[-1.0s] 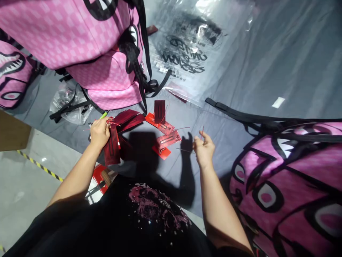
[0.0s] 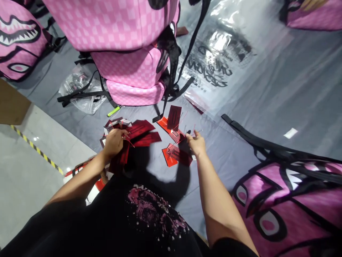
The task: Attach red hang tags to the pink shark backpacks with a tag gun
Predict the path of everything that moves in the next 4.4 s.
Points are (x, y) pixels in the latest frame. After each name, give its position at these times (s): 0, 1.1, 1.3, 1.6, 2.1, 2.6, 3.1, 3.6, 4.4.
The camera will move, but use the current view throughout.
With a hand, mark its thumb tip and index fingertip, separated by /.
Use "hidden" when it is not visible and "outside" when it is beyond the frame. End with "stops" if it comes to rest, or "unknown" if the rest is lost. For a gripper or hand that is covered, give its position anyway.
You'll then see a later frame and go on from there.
bunch of red hang tags: (131, 139) (158, 155) (164, 150) (170, 156) (172, 157) (160, 123) (166, 128) (176, 127) (186, 130)
red hang tag set with string: (183, 143) (233, 138) (223, 145) (205, 159) hidden hidden hidden hidden hidden
red hang tag set with string: (194, 104) (194, 104) (194, 104) (194, 104) (194, 104) (194, 104) (200, 101) (219, 138) (276, 175)
left hand: (122, 137)/(126, 134) (159, 158)/(160, 158) (155, 151)/(160, 153) (171, 163)/(177, 162) (161, 154)/(163, 157) (164, 128)/(165, 129) (175, 130)/(174, 130) (189, 126)/(186, 128) (233, 158)/(243, 142)
right hand: (186, 136)/(195, 132) (261, 131)/(253, 134) unknown

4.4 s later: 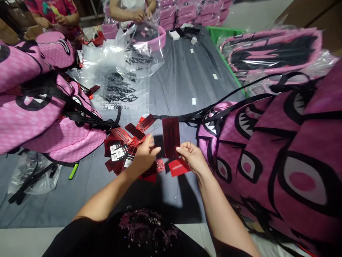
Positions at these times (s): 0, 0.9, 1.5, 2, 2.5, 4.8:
red hang tag set with string: (173, 145) (149, 181) (146, 182) (107, 174) (124, 162) hidden
left hand: (156, 149)/(154, 136) (147, 158)/(149, 156) (151, 175)/(158, 170) (99, 175)/(102, 177) (120, 144)/(121, 145) (51, 185)/(44, 182)
right hand: (176, 148)/(182, 151) (163, 173)/(158, 169) (155, 171)/(151, 173) (159, 171)/(154, 166) (174, 189)/(171, 187) unknown

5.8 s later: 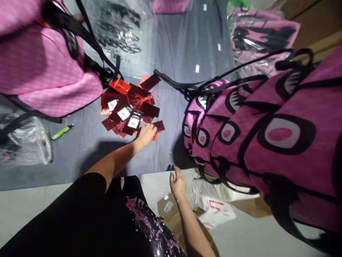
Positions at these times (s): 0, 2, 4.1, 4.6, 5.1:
red hang tag set with string: (156, 128) (182, 151) (185, 140) (190, 130) (187, 132)
left hand: (156, 134)/(155, 130) (188, 150)/(190, 146) (196, 136)/(193, 138) (197, 151)/(193, 154) (190, 148)/(188, 149)
right hand: (172, 173)/(172, 166) (185, 152)/(184, 152) (186, 148)/(187, 148) unknown

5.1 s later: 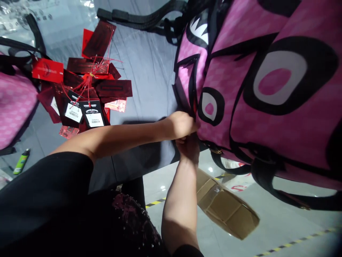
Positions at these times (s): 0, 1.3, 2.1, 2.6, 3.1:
red hang tag set with string: (182, 104) (177, 94) (173, 97) stops
left hand: (189, 128)/(188, 130) (182, 121)/(182, 123) stops
right hand: (185, 125)/(185, 132) (186, 124)/(187, 125) stops

